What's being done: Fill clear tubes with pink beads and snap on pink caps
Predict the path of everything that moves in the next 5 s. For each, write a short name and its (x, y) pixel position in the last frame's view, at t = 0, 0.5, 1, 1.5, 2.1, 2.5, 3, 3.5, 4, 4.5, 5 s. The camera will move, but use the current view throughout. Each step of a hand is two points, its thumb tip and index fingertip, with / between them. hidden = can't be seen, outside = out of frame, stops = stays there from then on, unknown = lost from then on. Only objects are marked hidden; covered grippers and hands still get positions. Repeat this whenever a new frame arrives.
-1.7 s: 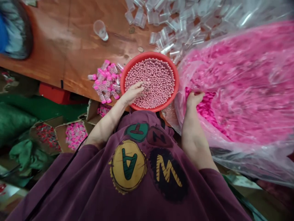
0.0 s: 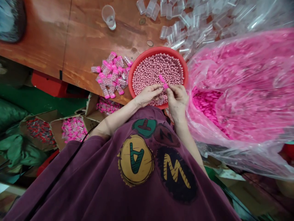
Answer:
pair of clear tubes with pink beads: (160, 93) (163, 95) (161, 99) (163, 97) (119, 75) hidden hidden hidden hidden hidden hidden
pink caps: (164, 82) (166, 84) (169, 91) (167, 90) (121, 71) hidden hidden hidden hidden hidden hidden
pair of clear tubes with pink beads: hidden hidden hidden hidden hidden (161, 95) (157, 94) (157, 87) (164, 88) (159, 89) (151, 90)
pink caps: hidden hidden hidden hidden hidden hidden hidden hidden hidden (177, 86) (155, 86)
left hand: (165, 88)/(167, 87) (168, 89)/(169, 89) (167, 94)/(164, 97) (165, 89)/(166, 92) (131, 79)/(127, 71) (150, 94)/(154, 91) (155, 98)/(157, 96) (155, 91)/(158, 91) (166, 91)/(166, 90) (162, 85)/(163, 89) (154, 82)/(155, 90)
right hand: (168, 88)/(164, 86) (170, 93)/(165, 87) (169, 89)/(167, 80) (154, 99)/(163, 85) (153, 100)/(154, 94) (158, 98)/(158, 91) (159, 95)/(156, 95) (208, 103)/(207, 99) (203, 100)/(214, 98) (172, 87)/(170, 79) (158, 89)/(154, 87)

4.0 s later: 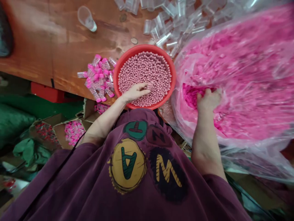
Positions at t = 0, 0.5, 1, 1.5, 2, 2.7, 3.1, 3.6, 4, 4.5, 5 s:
pair of clear tubes with pink beads: (149, 88) (143, 90) (134, 92) (136, 93) (136, 93) (137, 94) (137, 92) (138, 95) (136, 95) stops
pink caps: hidden (160, 86) (138, 87) (139, 88) (136, 88) (143, 89) (138, 88) (139, 90) (138, 91) (136, 90) (139, 91)
left hand: (150, 91)/(152, 89) (144, 86)/(147, 89) (136, 84)/(138, 91) (137, 86)/(138, 92) (140, 90)/(138, 93) (135, 88)/(141, 87) (139, 88)/(140, 90) (141, 89)/(141, 93) (139, 90)/(139, 94) (138, 88)/(140, 90) (140, 93)/(140, 93)
right hand: (197, 95)/(206, 92) (154, 88)/(153, 79) (140, 90)/(137, 89) (141, 90)/(137, 88) (137, 89)/(137, 87) (144, 90)/(143, 88) (138, 89)/(138, 87) (139, 92)/(139, 91) (138, 92)/(138, 91) (138, 94)/(135, 90) (136, 96)/(139, 87)

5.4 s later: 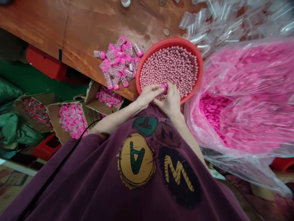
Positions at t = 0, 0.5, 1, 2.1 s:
pair of clear tubes with pink beads: (162, 91) (159, 91) (155, 89) hidden
pink caps: (164, 87) (160, 86) (155, 84) hidden
bunch of pink-capped filled tubes: (114, 72) (114, 72) (114, 72) (108, 88)
left hand: (167, 88)/(166, 88) (163, 86)/(164, 88) (157, 84)/(156, 87) (115, 87)/(113, 78)
right hand: (153, 96)/(163, 81) (151, 95)/(159, 84) (149, 93)/(154, 88) (150, 89)/(148, 85)

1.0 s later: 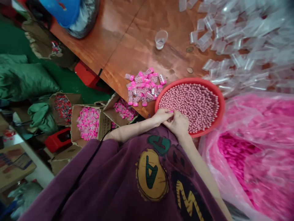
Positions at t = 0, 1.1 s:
bunch of pink-capped filled tubes: (138, 93) (129, 105)
left hand: (174, 112)/(173, 115) (134, 104)/(134, 96)
right hand: (164, 118)/(170, 114) (166, 114)/(165, 110)

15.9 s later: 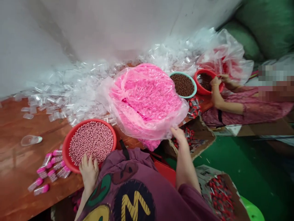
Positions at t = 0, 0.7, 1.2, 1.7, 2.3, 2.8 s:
pair of empty clear tubes: hidden hidden hidden hidden (111, 109) (102, 125)
left hand: (95, 159)/(91, 155) (90, 153)/(88, 152) (93, 152)/(90, 151) (97, 152)/(93, 150) (77, 152)/(77, 149) (103, 133)/(100, 127)

